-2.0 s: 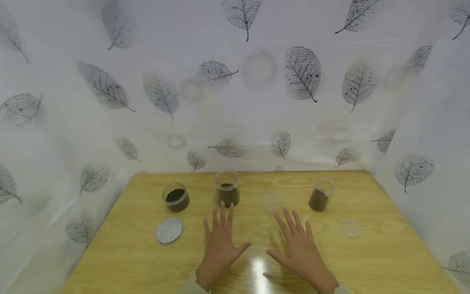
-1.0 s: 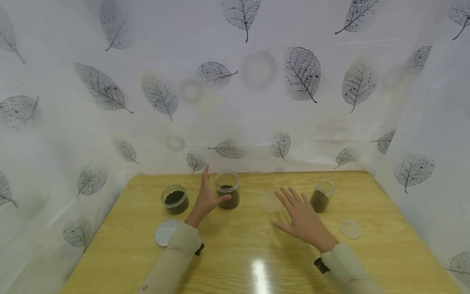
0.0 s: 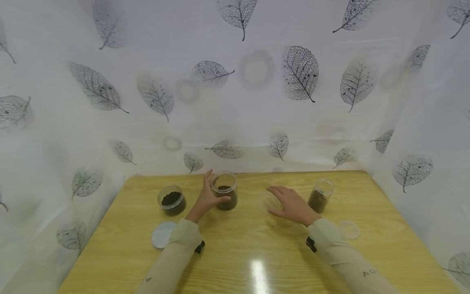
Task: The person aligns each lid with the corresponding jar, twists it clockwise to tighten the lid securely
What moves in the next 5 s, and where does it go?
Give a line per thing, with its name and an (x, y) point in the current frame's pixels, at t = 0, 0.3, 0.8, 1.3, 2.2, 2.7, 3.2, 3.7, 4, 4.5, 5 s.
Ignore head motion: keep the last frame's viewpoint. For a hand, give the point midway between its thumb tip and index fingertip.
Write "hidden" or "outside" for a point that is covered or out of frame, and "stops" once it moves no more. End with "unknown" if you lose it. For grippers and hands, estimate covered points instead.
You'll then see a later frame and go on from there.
wide tall clear jar with dark contents: (225, 191) (225, 191) (225, 191) (226, 191) (225, 191) (226, 191) (226, 191) (227, 193) (229, 194) (236, 201) (245, 210)
large clear plastic lid: (268, 203) (268, 203) (268, 203) (266, 202) (266, 202) (266, 202) (267, 203) (268, 207) (271, 208) (275, 208) (282, 211)
left hand: (220, 183) (222, 186) (225, 187) (225, 187) (226, 188) (226, 188) (224, 189) (226, 190) (229, 193) (237, 201) (243, 212)
right hand: (267, 200) (266, 202) (261, 202) (259, 204) (261, 205) (261, 205) (262, 205) (264, 206) (266, 206) (270, 206) (277, 210)

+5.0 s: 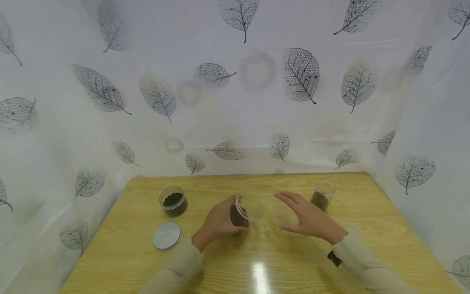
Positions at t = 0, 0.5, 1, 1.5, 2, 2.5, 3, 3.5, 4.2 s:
wide tall clear jar with dark contents: (246, 212) (254, 222) (258, 231) (259, 234) stops
large clear plastic lid: (283, 212) (283, 215) (279, 222) (273, 229) (269, 232) stops
left hand: (245, 213) (250, 225) (253, 235) (256, 238) (256, 238) (256, 239) (256, 239) stops
right hand: (278, 211) (279, 216) (276, 224) (270, 231) (266, 234) (265, 235) (263, 235) stops

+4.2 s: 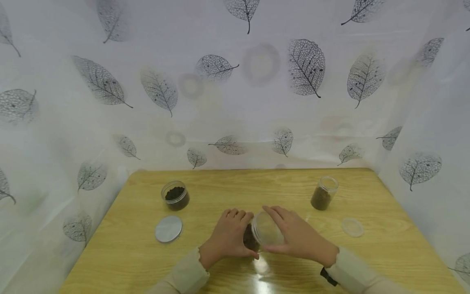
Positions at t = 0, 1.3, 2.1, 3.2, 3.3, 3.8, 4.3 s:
right hand: (262, 228) (269, 234) (269, 241) (267, 235) stops

